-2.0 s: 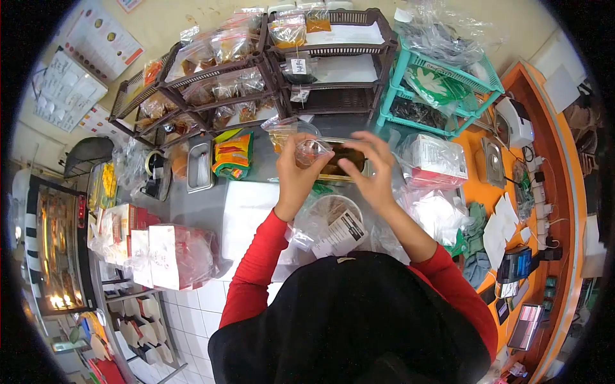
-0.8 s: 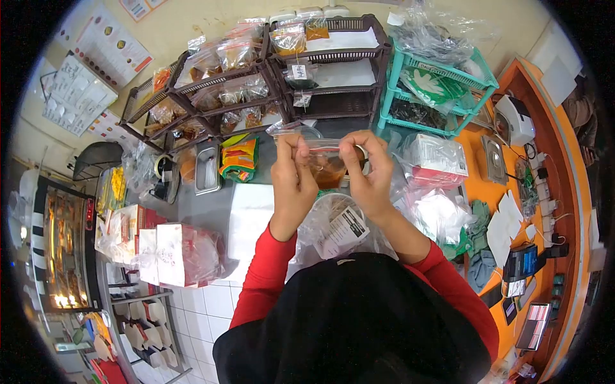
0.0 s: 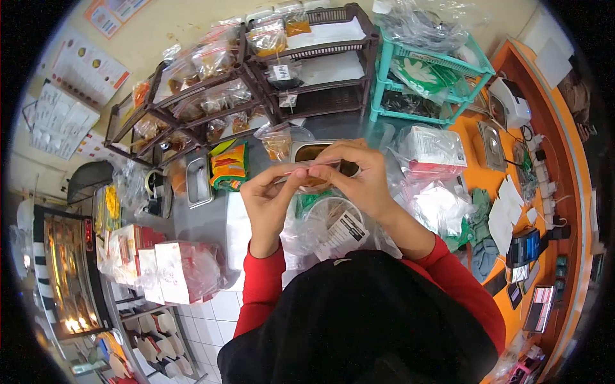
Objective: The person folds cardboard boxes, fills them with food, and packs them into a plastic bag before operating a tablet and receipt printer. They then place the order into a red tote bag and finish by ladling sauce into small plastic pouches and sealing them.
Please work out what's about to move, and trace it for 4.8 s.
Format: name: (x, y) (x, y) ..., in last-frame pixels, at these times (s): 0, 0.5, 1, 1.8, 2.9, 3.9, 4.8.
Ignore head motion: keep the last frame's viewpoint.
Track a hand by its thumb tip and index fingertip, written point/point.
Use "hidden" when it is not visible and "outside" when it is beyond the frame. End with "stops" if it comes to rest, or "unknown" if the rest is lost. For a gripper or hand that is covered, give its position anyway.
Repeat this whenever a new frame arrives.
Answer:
small clear sauce pouch: (310, 179) (308, 179) (287, 34) (300, 30) stops
small clear sauce pouch: hidden hidden hidden hidden (390, 189) (354, 211) (348, 224)
left hand: (300, 175)/(300, 164) (294, 167)/(299, 164) (300, 163)/(291, 140) (246, 202)/(258, 215) (367, 213)/(364, 200) (349, 222)/(346, 221) (338, 227)/(357, 216)
right hand: (314, 173)/(317, 165) (321, 165)/(313, 158) (293, 8)/(285, 14) (393, 96)/(385, 99) (393, 193)/(391, 192) (356, 229)/(361, 228) (357, 218)/(366, 228)

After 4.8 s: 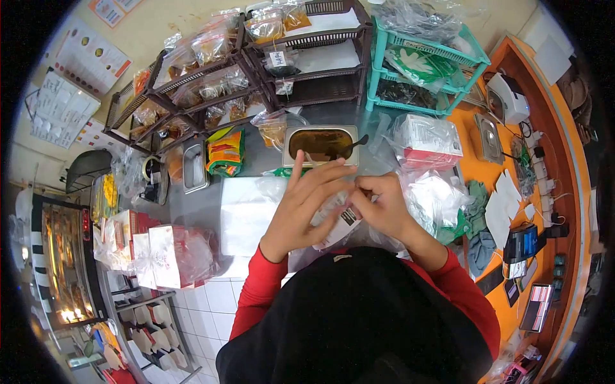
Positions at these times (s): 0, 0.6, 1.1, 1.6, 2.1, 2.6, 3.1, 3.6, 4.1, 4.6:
small clear sauce pouch: (336, 200) (284, 160) (298, 141) (317, 134) (330, 135) (352, 141) (293, 147) (279, 147) (301, 147) (304, 146)
black-handled ladle: (348, 148) (339, 146) (345, 153) (362, 162) (368, 162) (378, 165) (363, 150) (356, 133) (358, 115) (343, 135)
steel sauce pan: (321, 147) (321, 147) (330, 143) (345, 148) (353, 149) (326, 147) stops
left hand: (327, 203)/(345, 190) (287, 157)/(287, 153) (306, 142)/(304, 136) (325, 140)/(325, 132) (338, 143)/(338, 134) (361, 148)/(359, 139) (300, 148)/(299, 141) (287, 151)/(278, 135) (309, 149)/(300, 133) (316, 147)/(303, 134)
right hand: (346, 195)/(355, 206) (345, 142)/(346, 136) (361, 153)/(352, 150) (380, 166)/(370, 159) (382, 163)/(379, 159) (402, 159)/(394, 161) (400, 143)/(391, 144) (397, 121)/(394, 122) (406, 116)/(413, 104) (391, 156)/(394, 138)

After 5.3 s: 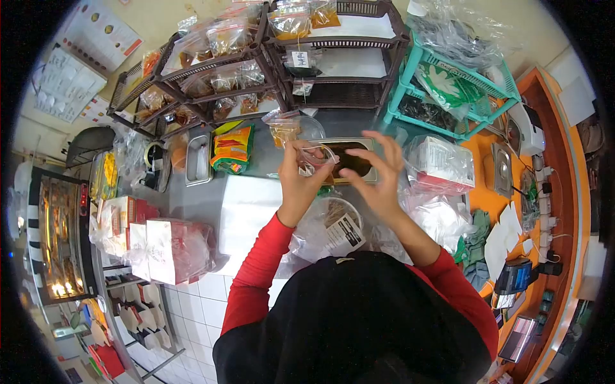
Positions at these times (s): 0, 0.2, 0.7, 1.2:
small clear sauce pouch: (315, 160) (320, 160) (329, 167) (324, 161)
left hand: (331, 159)/(312, 149) (340, 164)/(316, 150) (318, 161)/(319, 156) (299, 153)/(306, 144)
right hand: (351, 166)/(357, 152) (340, 157)/(344, 153) (344, 155)/(347, 157) (335, 139)/(328, 142)

